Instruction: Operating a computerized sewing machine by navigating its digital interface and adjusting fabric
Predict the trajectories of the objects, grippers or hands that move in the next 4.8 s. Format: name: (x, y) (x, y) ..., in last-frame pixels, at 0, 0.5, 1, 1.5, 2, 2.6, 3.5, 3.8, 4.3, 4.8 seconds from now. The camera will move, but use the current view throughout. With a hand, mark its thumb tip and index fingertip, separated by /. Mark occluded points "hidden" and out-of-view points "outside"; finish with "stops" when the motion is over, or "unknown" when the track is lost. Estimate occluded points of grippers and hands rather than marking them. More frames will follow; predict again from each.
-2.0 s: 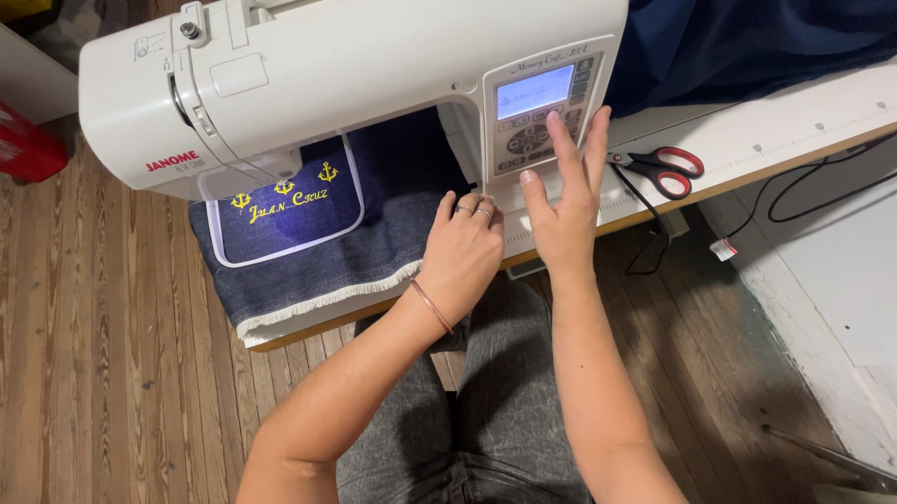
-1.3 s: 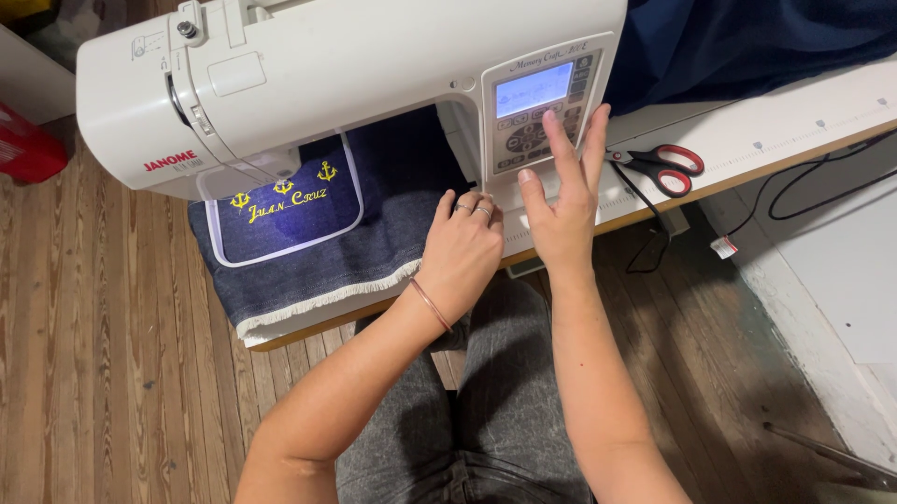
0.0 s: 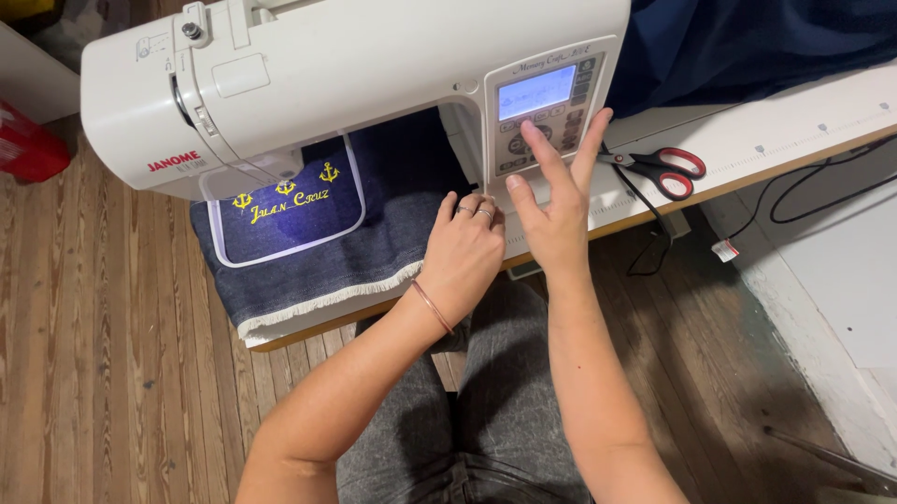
left hand: (493, 231)/(499, 211) (495, 232)/(500, 211) (495, 230)/(499, 209) (496, 231)/(497, 211) (498, 234)/(498, 213) (499, 230)/(494, 223) (493, 230)/(498, 209) (485, 226)/(490, 206) (469, 235)/(487, 211) (469, 233)/(487, 209)
right hand: (511, 175)/(524, 123) (521, 170)/(521, 122) (524, 174)/(536, 133) (519, 180)/(532, 133) (512, 179)/(530, 132) (505, 167)/(517, 127) (538, 198)/(557, 155) (534, 198)/(551, 153) (531, 182)/(537, 132) (521, 179)/(533, 129)

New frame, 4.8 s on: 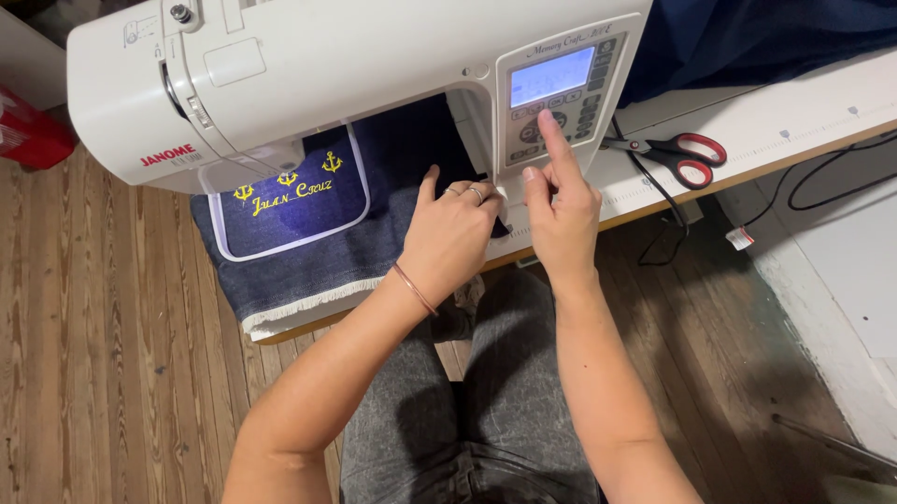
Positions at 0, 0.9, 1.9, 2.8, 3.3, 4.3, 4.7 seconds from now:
right hand: (534, 170)/(548, 118) (536, 170)/(550, 117) (552, 174)/(556, 128) (548, 171)/(549, 123) (537, 165)/(534, 116) (544, 193)/(540, 143) (549, 183)/(551, 128)

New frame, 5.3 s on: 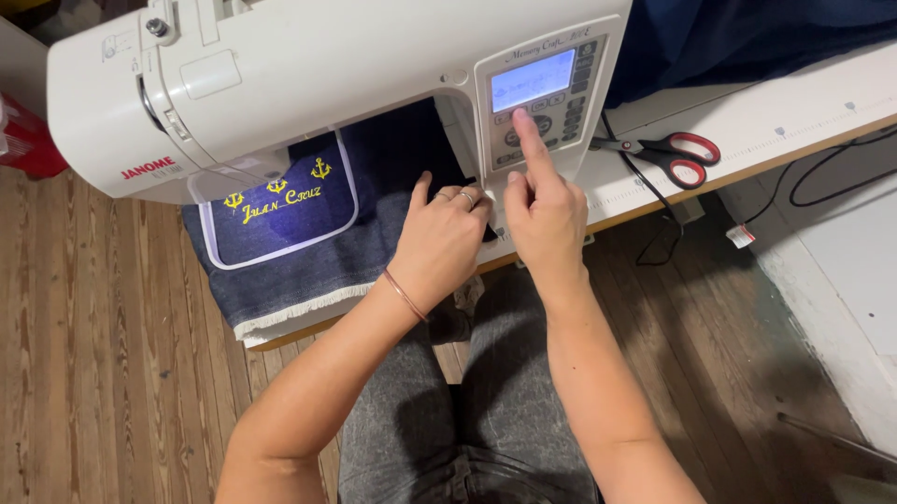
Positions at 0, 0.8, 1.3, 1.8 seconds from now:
right hand: (522, 175)/(522, 114) (525, 192)/(525, 132) (522, 174)/(524, 114) (532, 196)/(542, 139)

